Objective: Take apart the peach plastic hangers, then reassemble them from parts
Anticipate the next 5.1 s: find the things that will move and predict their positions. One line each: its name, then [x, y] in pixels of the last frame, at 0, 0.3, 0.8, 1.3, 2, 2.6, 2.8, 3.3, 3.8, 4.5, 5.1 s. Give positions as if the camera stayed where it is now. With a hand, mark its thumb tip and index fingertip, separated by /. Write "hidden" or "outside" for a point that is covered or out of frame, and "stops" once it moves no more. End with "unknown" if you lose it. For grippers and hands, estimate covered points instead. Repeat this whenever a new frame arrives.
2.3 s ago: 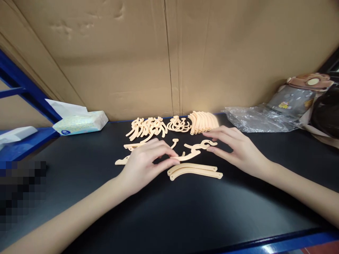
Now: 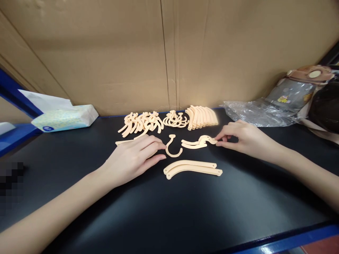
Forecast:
peach plastic hanger hook: [169, 151] [169, 151] [169, 151] [169, 151] [173, 149] [190, 179] [190, 180] [190, 180] [184, 154] [189, 150] [200, 153]
left hand: [163, 156]/[164, 149] [167, 163]/[170, 153] [168, 163]/[171, 154] [164, 155]/[170, 150] [167, 152]/[172, 150] [181, 189]/[188, 185] [182, 187]/[187, 184] [181, 182]/[188, 182] [181, 174]/[178, 165] [174, 163]/[180, 152] [178, 172]/[180, 166]
right hand: [216, 143]/[216, 142] [214, 143]/[206, 133] [211, 146]/[203, 141] [212, 145]/[202, 138] [211, 146]/[204, 143] [202, 162]/[187, 155] [204, 160]/[192, 158] [204, 160]/[197, 161] [204, 164]/[199, 157] [201, 178]/[190, 166] [204, 150]/[199, 153]

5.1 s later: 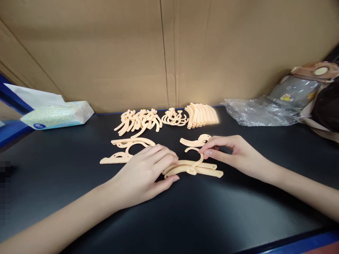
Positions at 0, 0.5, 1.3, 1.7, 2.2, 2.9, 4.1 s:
peach plastic hanger hook: [200, 155] [197, 159] [204, 153] [206, 148] [204, 151] [191, 146] [192, 142]
long peach hanger arm: [189, 163] [200, 178] [198, 183] [181, 173] [158, 173] [155, 162] [169, 172]
left hand: [177, 175]/[179, 168] [177, 179]/[173, 177] [173, 161]/[169, 162] [163, 142]/[163, 142] [158, 136]/[163, 145] [166, 159]/[163, 159] [175, 172]/[168, 181]
right hand: [205, 151]/[199, 154] [200, 173]/[195, 171] [204, 155]/[204, 159] [206, 150]/[203, 150] [205, 156]/[201, 146] [188, 149]/[191, 149] [191, 151]/[181, 136]

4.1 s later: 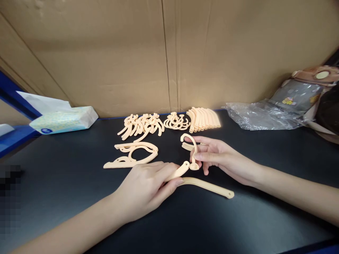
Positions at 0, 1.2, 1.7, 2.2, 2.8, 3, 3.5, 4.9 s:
peach plastic hanger hook: [194, 147] [195, 146] [195, 145] [196, 145] [198, 143] [198, 143] [201, 143] [203, 140]
long peach hanger arm: [173, 177] [179, 176] [181, 174] [181, 172] [180, 171] stops
left hand: [178, 178]/[171, 186] [177, 179]/[177, 185] [178, 177]/[177, 182] [179, 175]/[178, 178] [178, 175]/[181, 174] [179, 175]/[178, 176] [179, 173]/[179, 172] [179, 173]/[178, 171]
right hand: [194, 157]/[184, 141] [195, 155]/[188, 141] [195, 153]/[188, 142] [196, 153]/[191, 144] [195, 153]/[195, 145] [194, 151]/[194, 145] [193, 153]/[198, 146] [197, 149]/[200, 133]

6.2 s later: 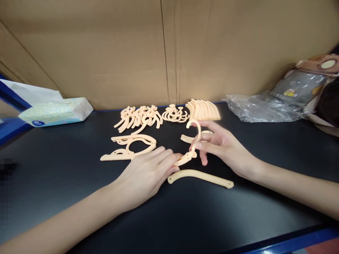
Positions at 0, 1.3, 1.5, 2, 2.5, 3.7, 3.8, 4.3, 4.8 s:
peach plastic hanger hook: [199, 133] [201, 133] [200, 133] [199, 135] [198, 137] [172, 133] [174, 133] [170, 134] [173, 138]
long peach hanger arm: [179, 163] [179, 162] [178, 163] [178, 164] [178, 165] [154, 172] [156, 172] [151, 179] [151, 183]
long peach hanger arm: [201, 176] [201, 176] [201, 176] [201, 176] [201, 176] [197, 174] [196, 171] [190, 162] [192, 167]
left hand: [178, 166]/[180, 161] [177, 168]/[173, 169] [178, 167]/[173, 171] [177, 169]/[179, 161] [178, 168]/[178, 162] [174, 153]/[170, 156] [173, 155]/[172, 155] [172, 147]/[178, 152] [173, 149]/[180, 153]
right hand: [194, 144]/[193, 126] [193, 144]/[195, 127] [193, 144]/[195, 128] [191, 146]/[193, 130] [190, 149]/[192, 133] [189, 185]/[187, 170] [190, 176]/[189, 172] [198, 160]/[193, 166] [190, 171]/[193, 170]

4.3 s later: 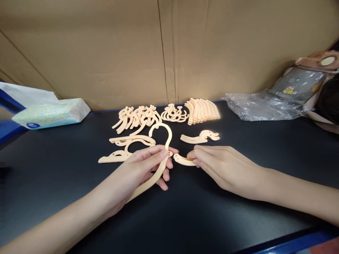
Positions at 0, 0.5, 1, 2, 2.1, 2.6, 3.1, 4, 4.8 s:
peach plastic hanger hook: [169, 135] [172, 139] [179, 146] [179, 145] [180, 144] [181, 145] [182, 146] [179, 148] [185, 151]
long peach hanger arm: [150, 183] [150, 186] [149, 194] [152, 195] [152, 194] [154, 195] [156, 193] [161, 192] [154, 193]
long peach hanger arm: [191, 163] [192, 168] [191, 168] [190, 175] [191, 174] [193, 175] [194, 174] [198, 172] [197, 169]
left hand: [171, 148]/[178, 153] [172, 150]/[180, 154] [178, 162]/[187, 165] [180, 163]/[187, 165] [181, 164]/[187, 165] [181, 164]/[189, 170] [183, 166]/[184, 184] [184, 170]/[177, 191] [182, 176]/[162, 194]
right hand: [199, 161]/[193, 168] [190, 173]/[194, 171] [190, 172]/[193, 167] [189, 180]/[194, 175] [189, 180]/[198, 176] [188, 179]/[202, 178] [188, 179]/[203, 178] [188, 179]/[205, 175] [188, 181]/[196, 168]

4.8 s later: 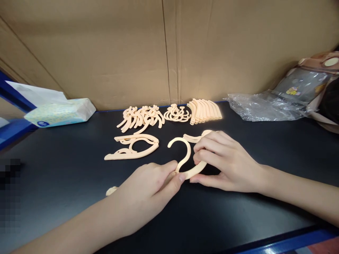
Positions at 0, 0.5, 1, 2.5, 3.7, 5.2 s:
peach plastic hanger hook: [188, 149] [190, 151] [190, 153] [193, 145] [199, 155] [204, 158]
long peach hanger arm: [159, 188] [118, 185] [117, 184] [178, 184] [199, 171] [207, 166]
long peach hanger arm: [200, 166] [199, 162] [196, 161] [198, 143] [198, 149] [203, 148]
left hand: [185, 172]/[166, 189] [191, 178]/[166, 189] [190, 180]/[170, 191] [186, 191]/[166, 189] [181, 174]/[188, 168] [176, 164]/[180, 162]
right hand: [191, 177]/[198, 166] [192, 178]/[197, 161] [192, 177]/[196, 159] [194, 165]/[202, 158] [205, 149]/[200, 150] [218, 131]/[216, 130]

